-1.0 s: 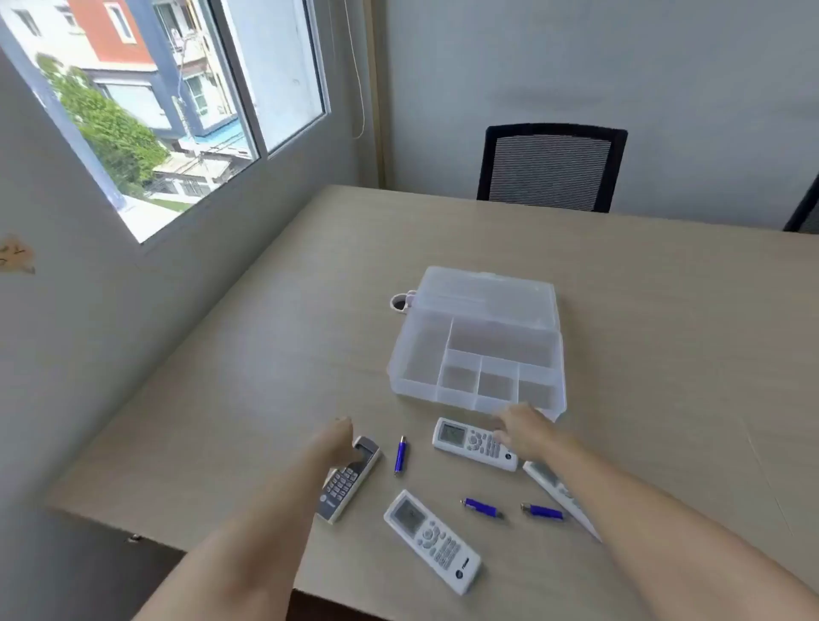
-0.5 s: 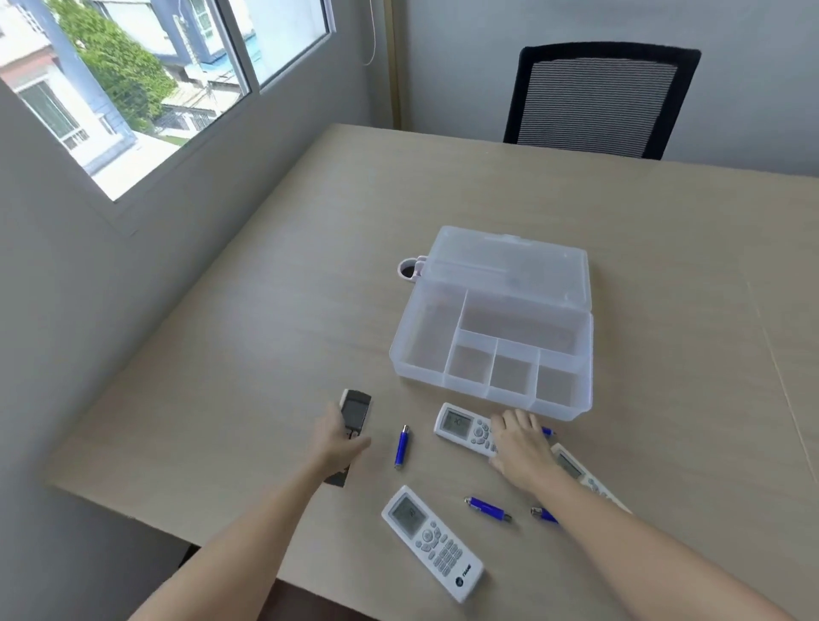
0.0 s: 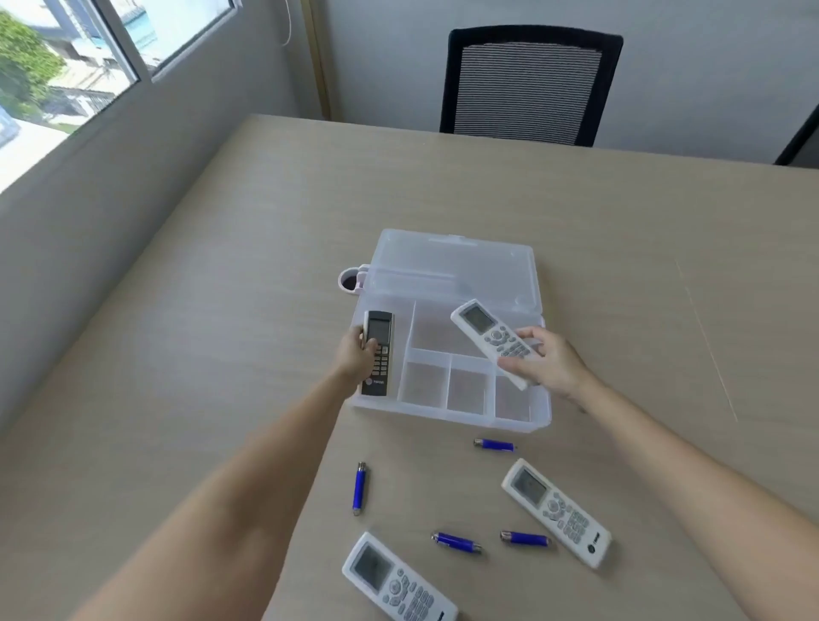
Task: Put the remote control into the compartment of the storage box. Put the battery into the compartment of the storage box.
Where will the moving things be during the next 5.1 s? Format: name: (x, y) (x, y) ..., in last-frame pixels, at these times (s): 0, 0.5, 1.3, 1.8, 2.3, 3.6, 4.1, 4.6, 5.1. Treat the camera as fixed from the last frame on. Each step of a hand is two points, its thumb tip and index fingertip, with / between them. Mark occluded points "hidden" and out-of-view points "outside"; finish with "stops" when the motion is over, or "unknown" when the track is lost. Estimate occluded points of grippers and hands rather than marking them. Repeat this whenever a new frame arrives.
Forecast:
dark gray remote control: (376, 353) (391, 358) (394, 369) stops
white remote control: (495, 342) (452, 345) (461, 353) (461, 353) (461, 353) hidden hidden hidden hidden
white remote control: (401, 590) (401, 590) (401, 590) (406, 538) (458, 334) hidden hidden hidden hidden
white remote control: (557, 512) (557, 512) (556, 512) (575, 491) (594, 346) (454, 337) (463, 340) stops
blue battery: (360, 488) (360, 488) (360, 488) (360, 488) (360, 488) (360, 488) (354, 495) (392, 493) (435, 491)
blue battery: (457, 543) (457, 543) (457, 543) (457, 543) (457, 543) (457, 543) (457, 543) (479, 545) (450, 523)
blue battery: (494, 444) (494, 444) (494, 444) (494, 444) (494, 444) (494, 444) (485, 445) (550, 507) (516, 526)
left hand: (370, 343)/(371, 337) (408, 369)/(383, 364) (410, 559)/(418, 488) (379, 555)/(394, 510) (455, 319)/(459, 316) (360, 357)/(350, 324) (361, 491)/(351, 500) (484, 552)/(476, 517) (445, 487)/(454, 495)
right hand: (498, 365)/(506, 340) (471, 339)/(463, 335) (576, 546)/(569, 508) (597, 545)/(597, 518) (607, 349)/(586, 342) (472, 340)/(468, 323) (495, 453)/(485, 437) (549, 518)/(548, 511) (521, 529)/(524, 521)

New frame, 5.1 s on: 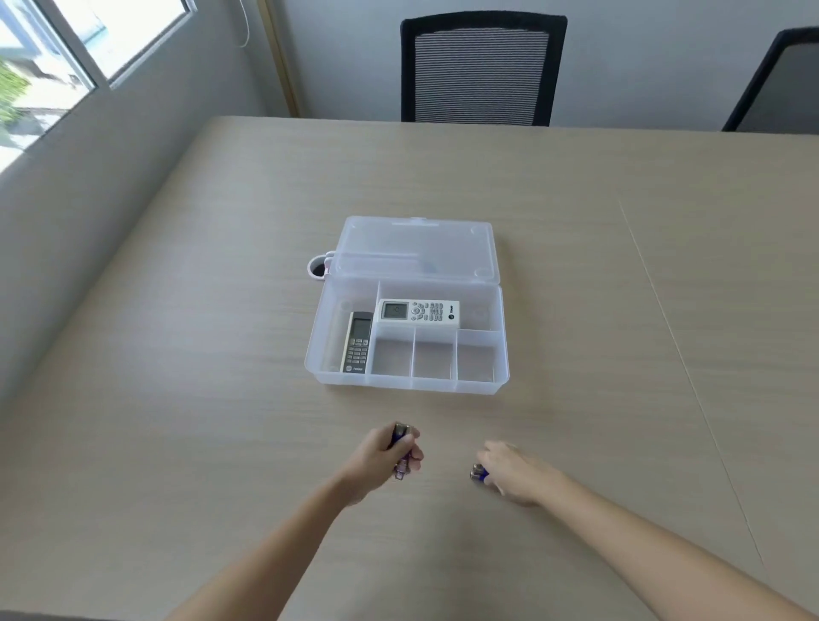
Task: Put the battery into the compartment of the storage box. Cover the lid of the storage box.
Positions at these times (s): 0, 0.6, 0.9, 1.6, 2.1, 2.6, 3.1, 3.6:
blue battery: (398, 440) (373, 369) (400, 347) (479, 372) (467, 357) (467, 357) (467, 357) hidden
blue battery: (404, 458) (390, 362) (424, 329) (514, 326) (452, 233) (452, 233) (452, 233) hidden
blue battery: (481, 471) (465, 364) (487, 356) (487, 356) (487, 356) (487, 356) (487, 356) hidden
blue battery: (482, 478) (460, 364) (458, 358) (458, 358) (458, 358) (458, 358) (458, 358) hidden
clear plastic storage box with hinged lid: (411, 305) (411, 305) (411, 305) (411, 305) (411, 305) (416, 280) (406, 315) (404, 327)
left hand: (408, 437)/(417, 443) (385, 365)/(392, 370) (410, 344)/(416, 345) (479, 351)/(485, 341) (350, 350)/(288, 315) (382, 357)/(318, 329) (261, 320)/(287, 328) (358, 371)/(313, 347)
right hand: (485, 472)/(488, 466) (466, 364)/(467, 361) (507, 313)/(515, 310) (498, 326)/(500, 324) (443, 269)/(466, 256) (485, 272)/(493, 257) (508, 311)/(484, 286) (448, 376)/(514, 333)

